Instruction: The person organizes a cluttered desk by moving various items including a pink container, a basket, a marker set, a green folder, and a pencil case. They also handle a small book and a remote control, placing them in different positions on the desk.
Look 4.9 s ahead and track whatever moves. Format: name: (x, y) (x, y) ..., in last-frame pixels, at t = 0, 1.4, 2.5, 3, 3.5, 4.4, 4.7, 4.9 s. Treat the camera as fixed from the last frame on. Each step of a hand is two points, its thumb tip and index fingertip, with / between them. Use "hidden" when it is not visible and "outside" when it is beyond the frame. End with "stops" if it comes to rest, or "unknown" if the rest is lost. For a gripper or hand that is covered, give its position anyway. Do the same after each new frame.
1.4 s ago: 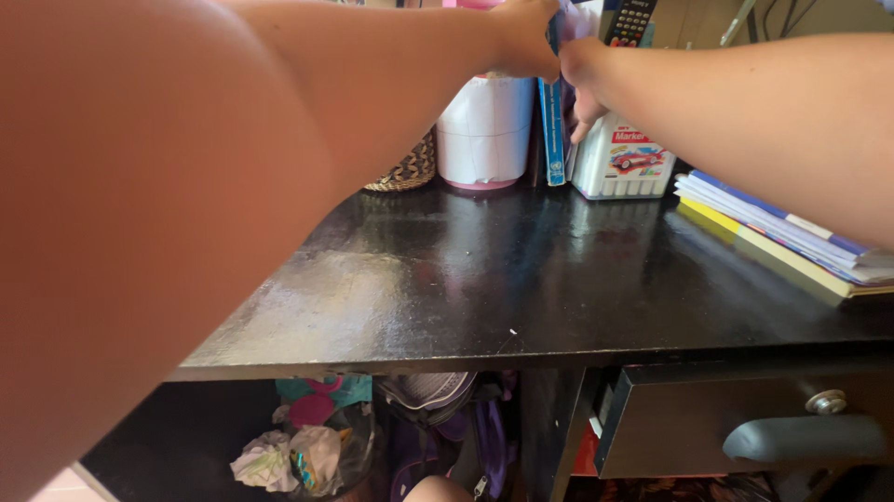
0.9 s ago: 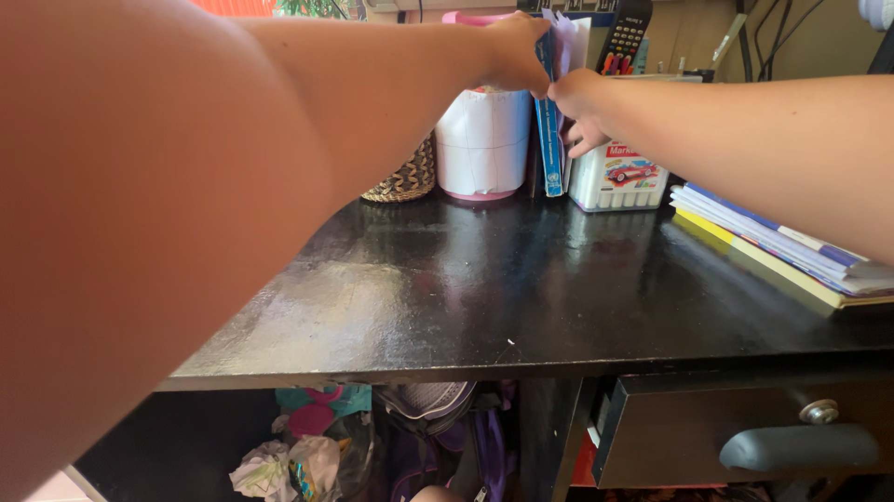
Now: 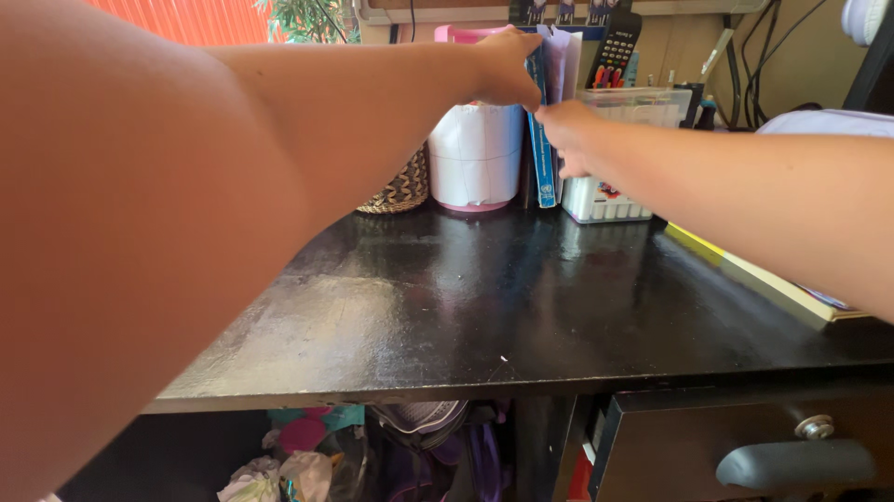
blue book: (541, 132) (549, 130) (550, 131) (562, 134) stops
thin lavender booklet: (560, 100) (569, 114) (569, 119) (575, 129) stops
left hand: (532, 109)/(536, 40) (561, 106)/(563, 32) (587, 93)/(569, 67) (577, 114)/(577, 114) (525, 119)/(552, 136) (559, 142)/(559, 156) (559, 154)/(582, 153) (456, 164)/(499, 173)
right hand: (536, 110)/(551, 115) (558, 155)/(562, 149) (551, 122)/(559, 100) (669, 132)/(656, 138) (773, 138)/(736, 182) outside outside outside

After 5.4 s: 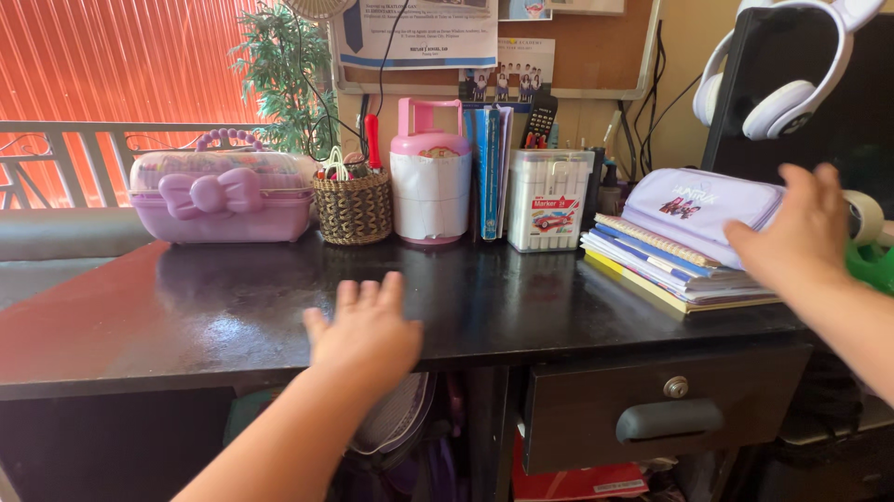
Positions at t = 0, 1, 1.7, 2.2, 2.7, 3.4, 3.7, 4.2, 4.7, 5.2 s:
left hand: (409, 330)/(389, 273) (183, 257)/(203, 265) (383, 229)/(381, 226) (411, 201)/(462, 208) (386, 138)/(461, 158) (381, 117)/(458, 143) (380, 116)/(456, 141) (383, 116)/(460, 141) (373, 109)/(455, 132) (360, 105)/(449, 126)
right hand: (728, 228)/(783, 178) (358, 282)/(350, 303) (598, 210)/(559, 241) (687, 198)/(620, 219) (736, 130)/(634, 151) (742, 130)/(637, 152) (743, 134)/(637, 153) (748, 133)/(640, 152) (764, 125)/(651, 146) (770, 117)/(653, 137)

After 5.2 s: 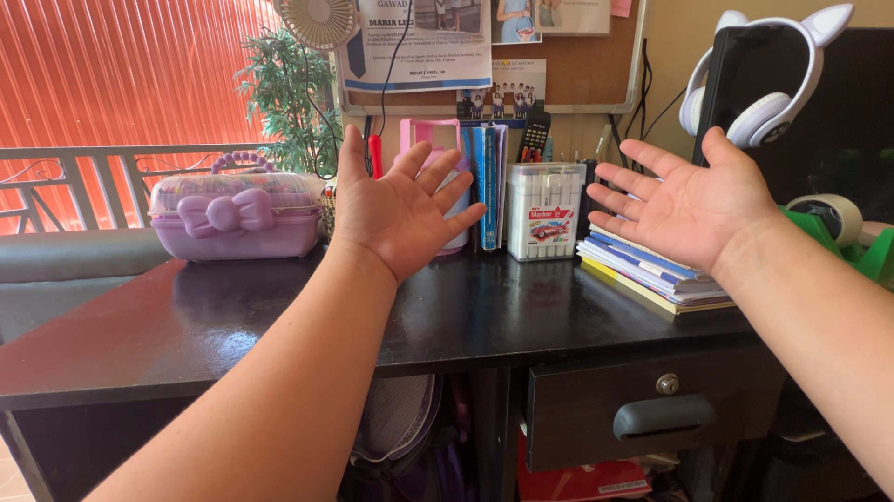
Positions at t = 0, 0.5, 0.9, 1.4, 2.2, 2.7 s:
left hand: (348, 127)/(431, 143) (315, 108)/(413, 121) (301, 99)/(406, 117) (289, 96)/(398, 116) stops
right hand: (716, 127)/(618, 147) (707, 100)/(609, 124) (709, 83)/(605, 111) (711, 85)/(607, 113) (707, 88)/(604, 118) (703, 89)/(601, 119)

